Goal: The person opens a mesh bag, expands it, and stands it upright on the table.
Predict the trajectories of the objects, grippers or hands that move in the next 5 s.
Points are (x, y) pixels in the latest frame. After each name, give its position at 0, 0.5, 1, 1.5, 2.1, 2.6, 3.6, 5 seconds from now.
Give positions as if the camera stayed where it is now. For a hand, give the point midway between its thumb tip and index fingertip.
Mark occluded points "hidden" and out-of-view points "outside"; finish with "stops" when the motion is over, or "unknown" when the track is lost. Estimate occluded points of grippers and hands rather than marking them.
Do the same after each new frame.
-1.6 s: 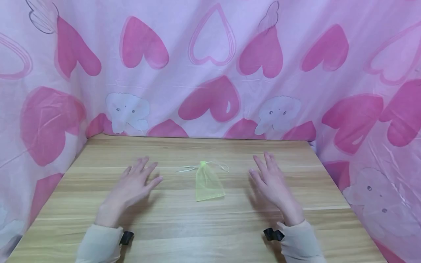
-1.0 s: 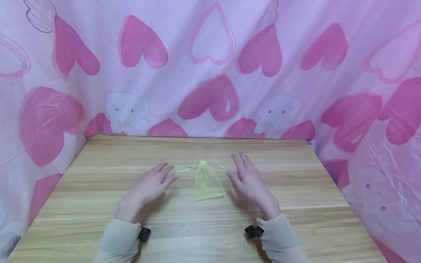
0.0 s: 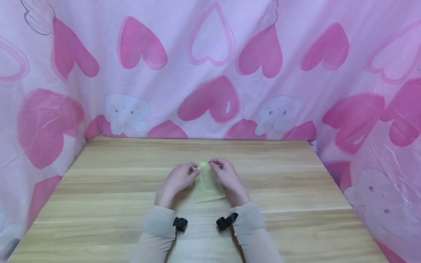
yellow mesh drawstring bag: (208, 183) (209, 183) (211, 180) (210, 177) (211, 176) (213, 174) (210, 169) (221, 180)
left hand: (199, 169) (201, 170) (206, 165) (207, 160) (207, 158) (205, 155) (204, 152) (216, 164)
right hand: (209, 164) (211, 160) (213, 159) (213, 160) (216, 159) (219, 157) (221, 152) (220, 165)

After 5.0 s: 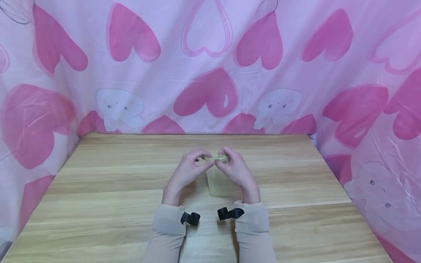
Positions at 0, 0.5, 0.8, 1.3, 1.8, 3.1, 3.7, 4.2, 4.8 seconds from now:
yellow mesh drawstring bag: (220, 178) (216, 181) (211, 181) (206, 174) (210, 177) (212, 158) stops
left hand: (214, 161) (210, 165) (207, 165) (202, 164) (208, 161) (209, 154) (212, 151) (208, 152) (208, 153)
right hand: (218, 162) (218, 162) (219, 163) (217, 164) (214, 158) (214, 154) (218, 152) stops

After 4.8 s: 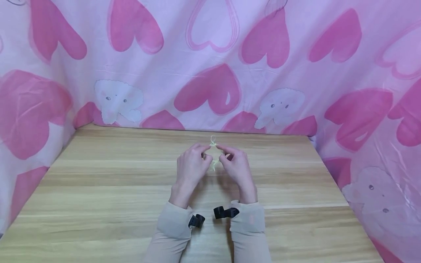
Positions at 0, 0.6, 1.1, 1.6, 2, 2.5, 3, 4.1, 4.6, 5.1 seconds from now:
yellow mesh drawstring bag: (214, 155) (215, 156) (211, 160) (209, 170) (212, 174) (208, 160) (209, 154) (206, 144) (210, 140) (209, 158)
left hand: (208, 151) (210, 152) (208, 145) (208, 153) (207, 160) (198, 150) (197, 146) (197, 153) (195, 141) (200, 150)
right hand: (220, 152) (221, 152) (223, 155) (222, 160) (221, 154) (223, 144) (222, 150) (222, 150) (223, 150) (227, 144)

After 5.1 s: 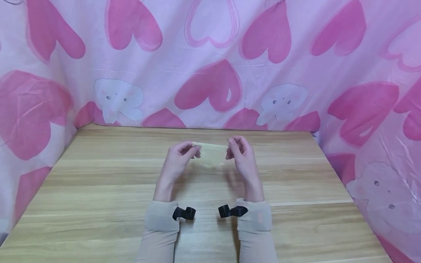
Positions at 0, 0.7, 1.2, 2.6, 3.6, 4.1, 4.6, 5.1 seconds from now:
yellow mesh drawstring bag: (210, 156) (209, 153) (207, 153) (211, 159) (211, 163) (204, 160) (210, 160) (210, 165)
left hand: (201, 148) (197, 144) (204, 148) (213, 158) (211, 152) (204, 147) (210, 149) (211, 155)
right hand: (228, 142) (222, 147) (213, 155) (214, 151) (214, 154) (212, 152) (215, 151) (211, 153)

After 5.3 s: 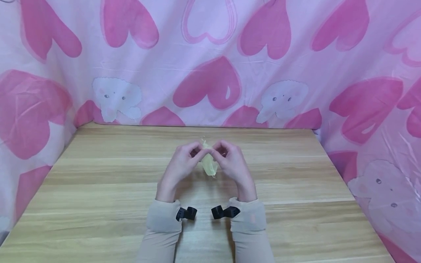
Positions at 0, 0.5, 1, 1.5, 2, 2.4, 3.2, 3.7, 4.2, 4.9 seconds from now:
yellow mesh drawstring bag: (209, 160) (205, 156) (207, 151) (210, 144) (212, 142) (213, 137) (215, 137) (214, 135) (212, 135) (215, 136)
left hand: (207, 154) (201, 151) (207, 152) (206, 149) (214, 156) (209, 151) (217, 152) (206, 151) (203, 149) (211, 154)
right hand: (209, 152) (208, 151) (212, 148) (214, 152) (217, 150) (217, 148) (214, 147) (214, 148) (211, 147) (215, 149)

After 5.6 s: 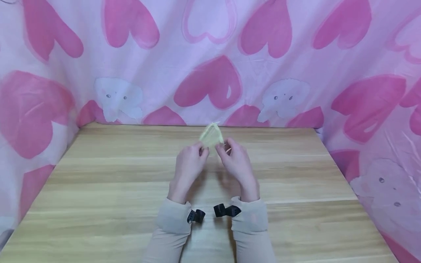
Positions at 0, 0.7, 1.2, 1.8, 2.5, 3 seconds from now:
yellow mesh drawstring bag: (212, 137) (211, 131) (215, 128) (214, 130) (218, 131) (218, 137)
left hand: (206, 153) (205, 144) (208, 139) (207, 134) (207, 136) (208, 141)
right hand: (218, 146) (223, 144) (225, 144) (223, 138) (224, 141) (230, 143)

